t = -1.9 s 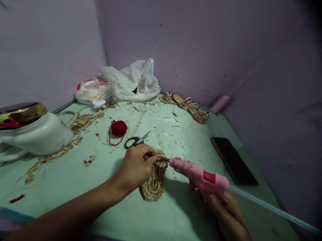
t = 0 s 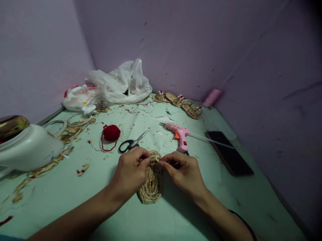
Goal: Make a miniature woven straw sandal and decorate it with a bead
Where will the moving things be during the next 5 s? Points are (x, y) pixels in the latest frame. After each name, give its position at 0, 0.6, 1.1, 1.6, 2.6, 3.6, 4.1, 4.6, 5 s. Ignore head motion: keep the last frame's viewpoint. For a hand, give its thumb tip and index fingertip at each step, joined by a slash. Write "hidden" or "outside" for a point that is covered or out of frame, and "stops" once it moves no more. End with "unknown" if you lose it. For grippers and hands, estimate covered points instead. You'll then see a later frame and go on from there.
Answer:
miniature woven straw sandal: (151, 177) (152, 178) (152, 178) (150, 177) (150, 177) (157, 164) (158, 165) stops
left hand: (148, 159)/(150, 162) (149, 158)/(151, 163) (149, 159)/(151, 163) (142, 163)/(143, 165) (146, 163)/(143, 166) (149, 169)/(144, 165) (152, 158)/(150, 166) (153, 160)/(152, 169) (154, 157)/(149, 167)
right hand: (161, 162)/(160, 163) (161, 163)/(158, 164) (162, 162)/(161, 165) (167, 164)/(163, 164) (164, 161)/(162, 160) (167, 155)/(168, 158) (167, 154)/(159, 161) (172, 150)/(158, 160) (172, 152)/(154, 156)

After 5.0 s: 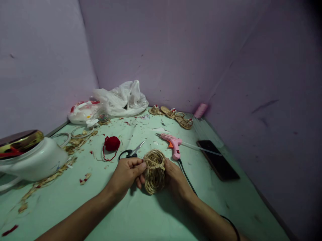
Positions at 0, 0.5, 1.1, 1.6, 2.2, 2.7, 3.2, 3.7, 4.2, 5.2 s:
miniature woven straw sandal: (154, 172) (153, 172) (149, 181) (150, 181) (149, 181) (149, 181) (148, 181) (149, 166) (150, 167) (150, 169)
left hand: (150, 164)/(147, 173) (148, 161)/(146, 170) (142, 165)/(144, 164) (144, 169)/(149, 171) (145, 165)/(150, 171) (144, 163)/(146, 165) (137, 164)/(140, 167) (141, 165)/(141, 164) stops
right hand: (165, 158)/(151, 163) (160, 160)/(149, 165) (161, 167)/(156, 165) (157, 169)/(155, 168) (155, 167)/(154, 168) (156, 168)/(157, 166) (163, 164)/(159, 162) (160, 163)/(161, 158) (158, 164)/(157, 160) (158, 164)/(158, 161)

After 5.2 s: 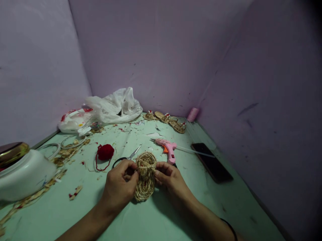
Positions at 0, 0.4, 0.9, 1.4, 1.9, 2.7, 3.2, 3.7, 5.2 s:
miniature woven straw sandal: (145, 177) (145, 176) (147, 170) (145, 183) (146, 182) (151, 183) (147, 183) (152, 184) hidden
left hand: (138, 171)/(137, 172) (138, 171)/(138, 170) (142, 166)/(135, 161) (124, 187)/(142, 161) (141, 193)/(152, 170) (143, 192)/(151, 174) (137, 196)/(148, 169) (147, 192)/(150, 180) (137, 110)/(135, 107)
right hand: (153, 171)/(153, 168) (153, 171)/(154, 167) (151, 174)/(150, 159) (150, 180)/(146, 169) (153, 197)/(153, 187) (153, 198)/(153, 180) (151, 198)/(150, 177) (154, 195)/(154, 180) (155, 155)/(147, 146)

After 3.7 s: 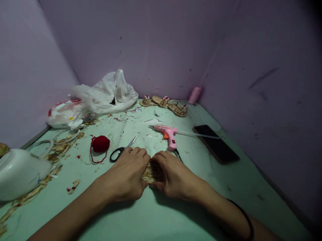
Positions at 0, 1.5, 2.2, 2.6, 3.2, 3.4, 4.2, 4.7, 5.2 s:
miniature woven straw sandal: (151, 173) hidden (144, 171) (147, 175) (151, 170) (151, 170) (151, 172) (145, 170) (145, 171)
left hand: (147, 181)/(149, 168) (131, 96)/(128, 93) (146, 104)/(146, 100) (136, 190)/(147, 159) (146, 176)/(151, 169) (146, 177)/(151, 169) (146, 179)/(149, 170) (124, 157)/(127, 143) (128, 166)/(132, 162)
right hand: (154, 183)/(153, 169) (155, 142)/(145, 134) (156, 174)/(148, 165) (155, 182)/(152, 167) (153, 179)/(152, 169) stops

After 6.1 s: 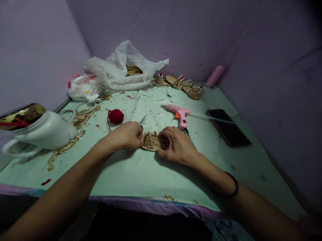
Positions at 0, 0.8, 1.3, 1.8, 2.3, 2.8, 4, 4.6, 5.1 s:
miniature woven straw sandal: (156, 142) (154, 143) (156, 140) (159, 134) (159, 146) (160, 140) (161, 140) (163, 139) (159, 145)
left hand: (139, 143)/(138, 146) (140, 143)/(137, 147) (143, 132)/(147, 119) (142, 131)/(148, 121) (163, 137)/(162, 143) (166, 139)/(164, 144) (160, 141)/(163, 147) (162, 141)/(163, 147) (152, 129)/(151, 134)
right hand: (160, 151)/(160, 142) (159, 151)/(160, 144) (162, 138)/(163, 138) (168, 132)/(171, 119) (169, 136)/(168, 138) (169, 138)/(165, 145) (166, 142)/(162, 149) (165, 140)/(163, 147) (174, 133)/(170, 131)

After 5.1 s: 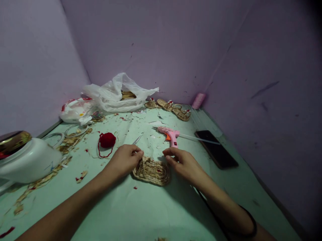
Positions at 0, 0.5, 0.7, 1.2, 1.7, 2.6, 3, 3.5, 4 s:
miniature woven straw sandal: (151, 171) (149, 170) (149, 171) (149, 170) (152, 173) (150, 161) (152, 155) (151, 147) (148, 168)
left hand: (144, 154)/(143, 159) (133, 166)/(135, 168) (133, 165)/(137, 168) (133, 161)/(136, 161) (145, 181)/(155, 168) (140, 163)/(147, 141) (143, 154)/(141, 136) (154, 149)/(155, 147) (130, 148)/(134, 150)
right hand: (166, 158)/(162, 155) (153, 185)/(153, 174) (153, 181)/(153, 176) (150, 183)/(153, 173) (157, 180)/(160, 178) (158, 173)/(156, 164) (161, 163)/(162, 148) (158, 161)/(163, 157) (163, 170)/(156, 150)

